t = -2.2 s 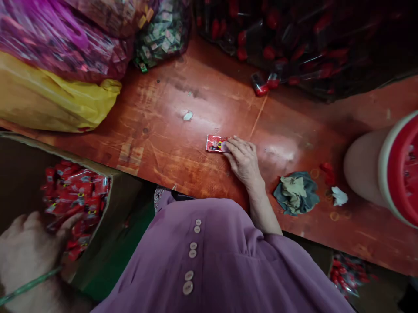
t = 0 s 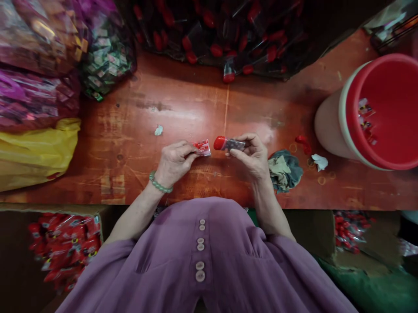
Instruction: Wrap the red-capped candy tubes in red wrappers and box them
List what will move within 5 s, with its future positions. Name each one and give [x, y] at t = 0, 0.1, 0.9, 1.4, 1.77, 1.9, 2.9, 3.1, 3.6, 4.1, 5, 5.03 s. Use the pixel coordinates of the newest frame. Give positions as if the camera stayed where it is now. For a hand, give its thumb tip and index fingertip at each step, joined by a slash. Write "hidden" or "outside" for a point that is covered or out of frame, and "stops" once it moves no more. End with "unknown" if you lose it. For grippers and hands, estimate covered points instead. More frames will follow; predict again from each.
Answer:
red-capped candy tube: [229, 144] [226, 148] [211, 161] [209, 161] [202, 156] [198, 156] [191, 152] [186, 152] [186, 151] [180, 151] stops
red printed wrapper: [201, 149] [200, 149] [193, 164] [193, 163] [178, 153] [176, 153] [172, 141] [170, 143] [173, 145] [160, 142] [170, 145] [170, 146]
left hand: [199, 152]/[200, 154] [199, 155]/[200, 155] [200, 167]/[202, 163] [202, 166]/[203, 164] [182, 152]/[186, 145] [177, 151]/[179, 141] [182, 145]/[184, 147] [178, 147]/[184, 151] [184, 153]/[187, 151] [171, 146]/[176, 149] [175, 149]/[182, 152] [173, 148]/[180, 151]
right hand: [229, 150]/[237, 140] [228, 155]/[235, 145] [215, 163]/[212, 157] [208, 165]/[210, 161] [202, 161]/[208, 153] [199, 160]/[205, 152] [189, 159]/[186, 144] [190, 157]/[182, 143] [189, 157]/[186, 142] [183, 161]/[181, 148] [179, 158]/[190, 146] [179, 159]/[189, 145]

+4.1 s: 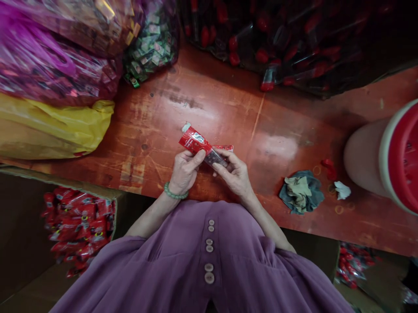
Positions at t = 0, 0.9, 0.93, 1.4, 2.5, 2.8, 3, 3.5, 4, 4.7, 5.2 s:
red-capped candy tube: [214, 156] [214, 154] [213, 154] [203, 158] [68, 230] hidden hidden hidden hidden hidden hidden
red-capped candy tube: [269, 77] [269, 77] [269, 77] [269, 77] [269, 77] [269, 77] [269, 77] [269, 77] [257, 92] [258, 143] [249, 163]
red printed wrapper: [195, 142] [203, 147] [203, 148] [201, 156] [68, 230] hidden hidden hidden hidden hidden hidden
red printed wrapper: [223, 149] [223, 149] [223, 149] [223, 149] [223, 149] [223, 149] [223, 149] [224, 152] [225, 154] [226, 157] [227, 167]
left hand: [207, 149]/[207, 151] [210, 152]/[212, 155] [208, 151]/[211, 154] [208, 160]/[210, 159] [93, 228]/[80, 221] unknown
right hand: [212, 165]/[211, 150] [210, 162]/[220, 151] [210, 162]/[219, 150] [206, 173]/[213, 162] [225, 162]/[227, 154] [222, 161]/[220, 154] [223, 160]/[218, 158] [252, 118]/[246, 114] [248, 103]/[249, 97] [252, 145]/[259, 129] [244, 173]/[257, 157]

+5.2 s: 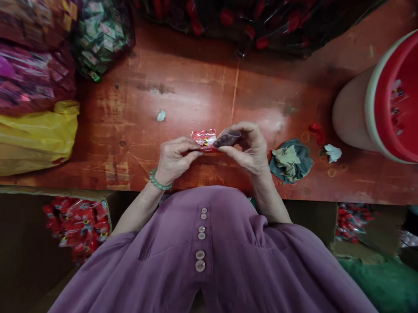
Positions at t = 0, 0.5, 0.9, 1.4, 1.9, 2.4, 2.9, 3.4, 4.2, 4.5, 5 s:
red-capped candy tube: [225, 140] [214, 142] [212, 145] [208, 145] [202, 152] hidden hidden hidden hidden hidden hidden
red-capped candy tube: [244, 43] [244, 43] [244, 43] [244, 43] [244, 43] [244, 43] [244, 43] [244, 43] [236, 70] [235, 124] [226, 154]
red printed wrapper: [204, 149] [202, 153] [203, 161] [202, 154] [200, 155] hidden hidden hidden hidden hidden hidden
red printed wrapper: [204, 136] [204, 136] [204, 136] [204, 136] [204, 136] [204, 136] [204, 136] [207, 137] [208, 140] [207, 139] [206, 147]
left hand: [203, 151]/[204, 151] [208, 158]/[208, 156] [211, 154]/[208, 159] [210, 145]/[209, 150] [209, 145]/[211, 149] [97, 232]/[101, 233] [192, 165]/[192, 156] [205, 146]/[206, 151] [205, 138]/[205, 141] [202, 141]/[202, 142] [199, 150]/[207, 151]
right hand: [219, 150]/[230, 132] [207, 152]/[217, 134] [210, 147]/[215, 138] [203, 157]/[211, 137] [201, 158]/[203, 145] [210, 153]/[209, 140] [213, 148]/[207, 148] [228, 105]/[222, 102] [229, 76]/[230, 76] [236, 129]/[232, 113] [231, 158]/[218, 142]

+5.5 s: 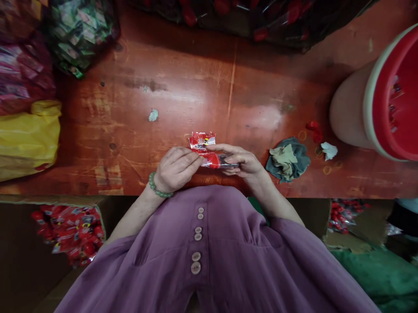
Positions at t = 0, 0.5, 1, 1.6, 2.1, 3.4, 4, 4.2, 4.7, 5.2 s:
red-capped candy tube: [223, 161] [219, 162] [214, 157] [194, 152] [185, 144] [184, 142] [186, 139] [186, 139] [184, 135] [183, 136]
red printed wrapper: [206, 160] [203, 160] [199, 153] [172, 134] [162, 126] [158, 124] [163, 121] [163, 123] [159, 120] [159, 122]
left hand: [198, 161]/[206, 162] [201, 163]/[210, 163] [205, 167]/[199, 143] [190, 145]/[191, 145] [176, 137]/[181, 138] [174, 137]/[179, 134] [181, 131]/[183, 132] [180, 131]/[181, 131] [175, 127]/[183, 125] [173, 126]/[179, 128]
right hand: [225, 163]/[208, 149] [220, 163]/[206, 153] [217, 159]/[207, 147] [192, 161]/[187, 138] [187, 157]/[181, 136] [186, 154]/[183, 137] [187, 149]/[184, 138] [187, 149]/[183, 137] [189, 144]/[185, 134] [191, 142]/[187, 136]

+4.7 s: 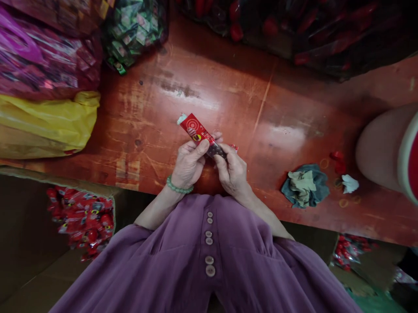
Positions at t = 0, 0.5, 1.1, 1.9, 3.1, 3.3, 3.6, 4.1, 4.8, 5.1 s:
red-capped candy tube: [214, 147] [213, 147] [213, 145] [221, 145] [215, 151] [218, 151] [215, 153] [213, 149] [211, 153] [216, 160]
red printed wrapper: [197, 130] [196, 132] [197, 126] [205, 127] [200, 129] [201, 130] [203, 131] [202, 126] [197, 133] [201, 140]
left hand: [212, 140]/[215, 137] [209, 139]/[210, 140] [213, 134]/[213, 133] [223, 134]/[224, 138] [214, 142]/[212, 140] [213, 141]/[215, 137] [218, 142]/[213, 143] [210, 135]/[216, 145] [210, 141]/[210, 141] [216, 150]/[214, 145]
right hand: [216, 156]/[213, 145] [218, 155]/[214, 147] [214, 152]/[213, 147] [220, 149]/[220, 143] [219, 154]/[210, 159] [211, 158]/[209, 162] [207, 158]/[209, 155] [209, 153]/[208, 157] [204, 159]/[207, 160] [207, 164]/[209, 163]

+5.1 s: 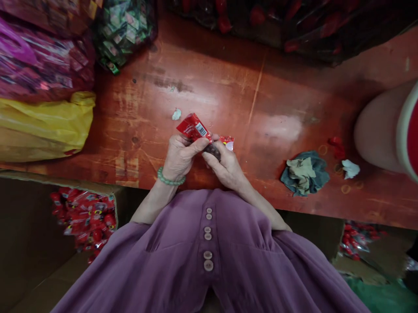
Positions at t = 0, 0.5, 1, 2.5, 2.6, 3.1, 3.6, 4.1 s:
red-capped candy tube: [210, 149] [212, 160] [209, 160] [208, 150] [209, 150] [203, 151] stops
red printed wrapper: [194, 130] [194, 140] [191, 143] [198, 135] [199, 135] [191, 132] stops
left hand: [209, 137]/[208, 135] [208, 154]/[209, 155] [208, 154]/[212, 150] [202, 146]/[207, 153] [204, 145]/[208, 154] [198, 139]/[199, 137] [195, 129]/[194, 130] [195, 129]/[193, 132]
right hand: [202, 154]/[204, 153] [205, 165]/[209, 168] [205, 162]/[206, 167] [201, 156]/[203, 160] [201, 155]/[203, 159] [196, 157]/[199, 157] [197, 154]/[201, 157] [197, 153]/[195, 150]

